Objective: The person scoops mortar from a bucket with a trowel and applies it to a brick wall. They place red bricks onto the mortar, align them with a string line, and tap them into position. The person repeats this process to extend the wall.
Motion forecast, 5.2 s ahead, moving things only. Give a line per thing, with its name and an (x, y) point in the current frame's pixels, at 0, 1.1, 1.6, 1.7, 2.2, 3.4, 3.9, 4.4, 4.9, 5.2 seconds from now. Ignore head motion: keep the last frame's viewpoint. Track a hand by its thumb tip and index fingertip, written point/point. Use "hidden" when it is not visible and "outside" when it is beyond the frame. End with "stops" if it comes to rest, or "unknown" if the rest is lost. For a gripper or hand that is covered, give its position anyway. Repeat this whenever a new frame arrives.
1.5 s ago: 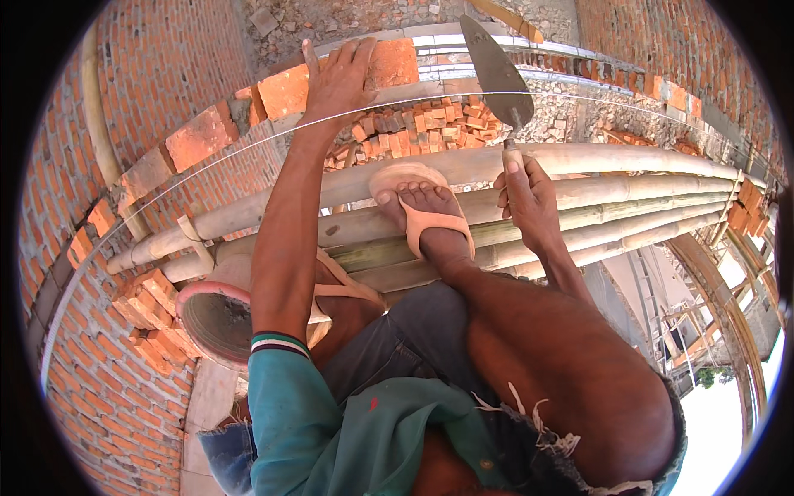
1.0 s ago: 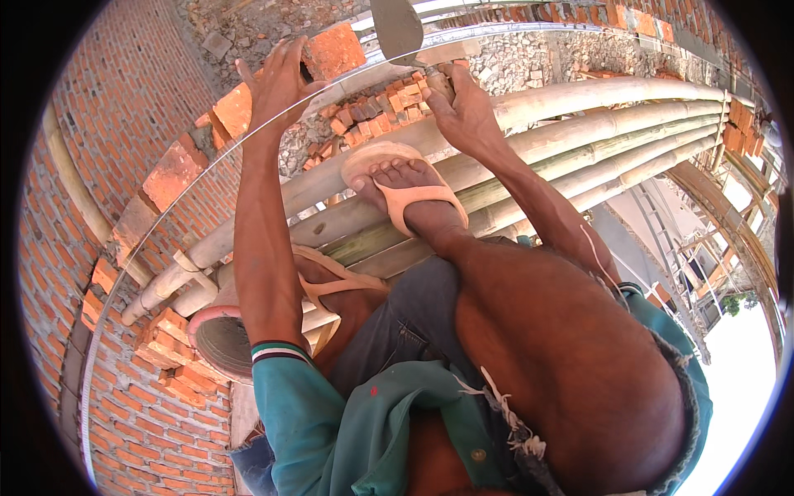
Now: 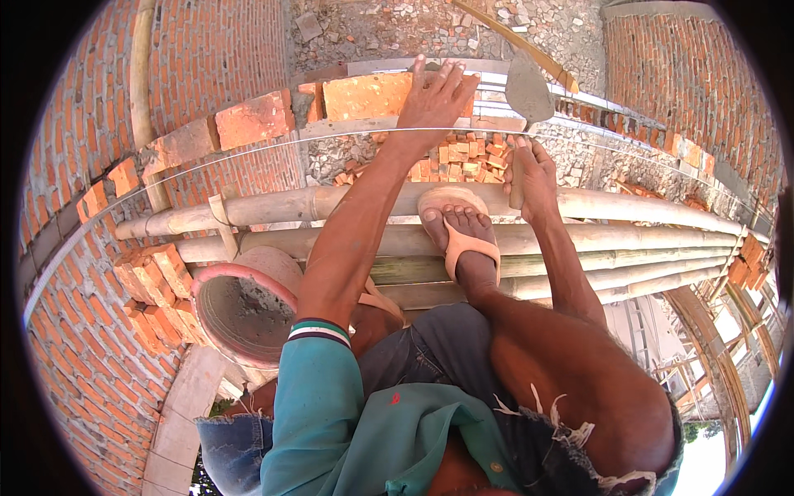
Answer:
steel trowel with wooden handle: (528, 97) outside outside outside outside outside (463, 32) (403, 48) (476, 28) (532, 86)
broken red half brick: (459, 95) (399, 3) outside outside (406, 6) (406, 9) (475, 95) (436, 92) (448, 92) (448, 93)
left hand: (450, 112)/(473, 73) (414, 25)/(382, 10) (395, 23)/outside (398, 23)/(377, 0) (379, 11)/(372, 10) (376, 10)/(377, 12) (486, 115)/(475, 117) (445, 109)/(449, 109) (432, 87)/(419, 66) (439, 92)/(429, 69)
right hand: (518, 140)/(512, 147) (487, 59)/(503, 48) (480, 41)/(493, 41) (468, 45)/(482, 43) (458, 33)/(480, 38) (469, 47)/(492, 45) (482, 126)/(490, 82) (455, 114)/(449, 71) (478, 83)/(489, 67) (516, 133)/(514, 130)

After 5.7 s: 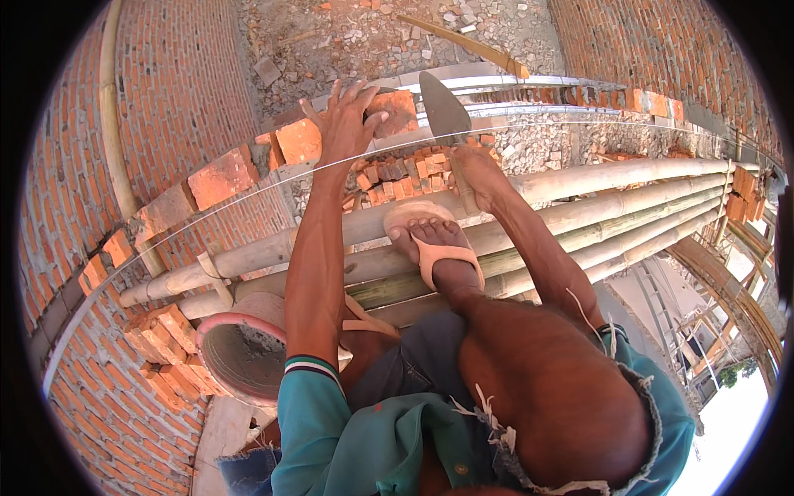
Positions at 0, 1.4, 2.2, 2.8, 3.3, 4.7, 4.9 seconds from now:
steel trowel with wooden handle: (447, 117) (425, 99) (381, 79) (402, 99) (397, 120) (287, 111) (236, 139)
left hand: (387, 114)/(376, 87) (325, 149)/(317, 153) (413, 128)/(350, 121) (336, 155)/(370, 142) (314, 148)/(353, 117) (294, 150)/(290, 162) (241, 173)/(241, 192)
right hand: (451, 149)/(444, 156) (437, 159)/(443, 165) (414, 65)/(429, 61) (420, 162)/(428, 163) (404, 164)/(420, 169) (346, 167)/(337, 130) (319, 177)/(299, 135)

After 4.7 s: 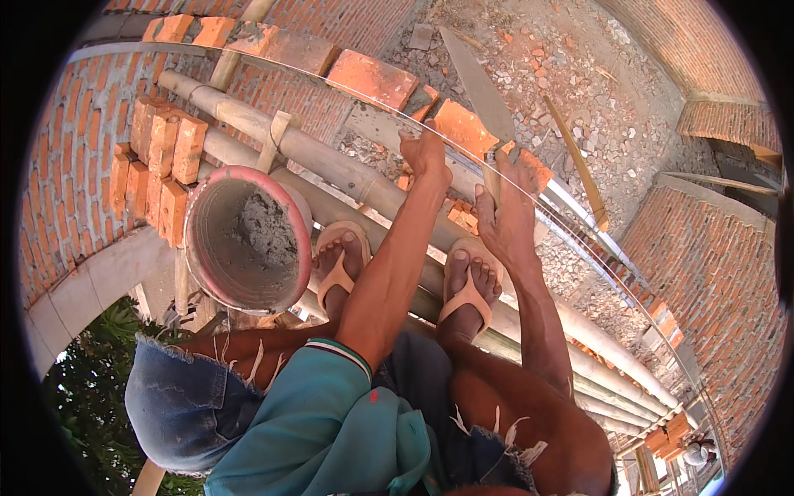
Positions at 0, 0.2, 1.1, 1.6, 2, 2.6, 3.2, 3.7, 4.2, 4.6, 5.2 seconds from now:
steel trowel with wooden handle: (486, 102) (430, 72) (479, 256) (372, 28) (361, 47) (444, 78) (521, 122) (368, 134) (314, 94) (368, 115) (433, 156)
left hand: (433, 122)/(414, 125) (380, 93)/(355, 103) (341, 76)/(302, 86) (394, 97)/(319, 66) (395, 101)/(324, 65) (388, 93)/(314, 60) (343, 126)/(363, 125) (287, 165)/(308, 144) (309, 173)/(324, 154) (325, 147)/(336, 136) (355, 94)/(357, 91)
right hand: (481, 181)/(501, 151) (454, 166)/(472, 124) (532, 321)/(532, 291) (404, 56)/(414, 49) (396, 64)/(398, 59) (493, 104)/(492, 101) (566, 223)/(552, 204) (398, 157)/(409, 153) (338, 120)/(349, 114) (394, 144)/(402, 141) (461, 192)/(470, 183)

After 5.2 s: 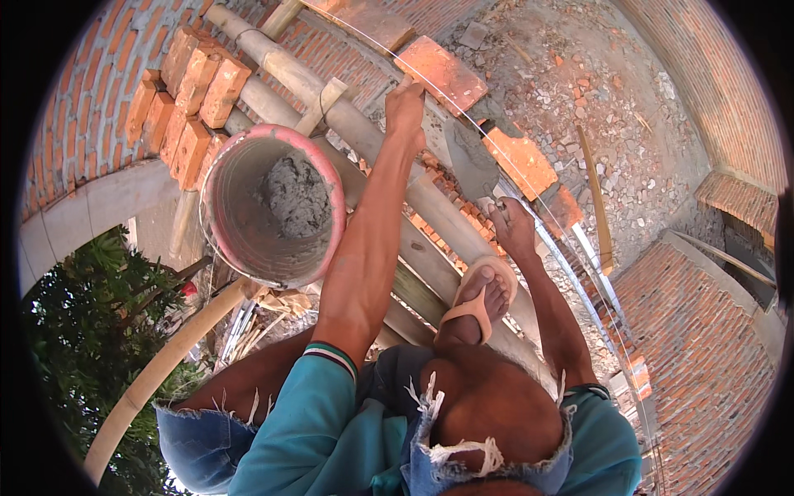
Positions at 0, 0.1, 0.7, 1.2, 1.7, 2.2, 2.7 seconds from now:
steel trowel with wooden handle: (473, 164) (481, 170) (515, 166) (506, 144) (529, 194) (524, 176) (511, 172)
left hand: (416, 82)/(416, 78) (416, 82)/(429, 77) (446, 120)/(481, 125) (447, 106)/(465, 94) (440, 121)/(474, 117) (422, 102)/(459, 105) (422, 99)/(460, 99)
right hand: (491, 206)/(500, 199) (498, 220)/(506, 210) (537, 213)/(515, 226) (519, 182)/(501, 197) (549, 242)/(554, 238) (545, 222)/(553, 227) (526, 213)/(535, 217)

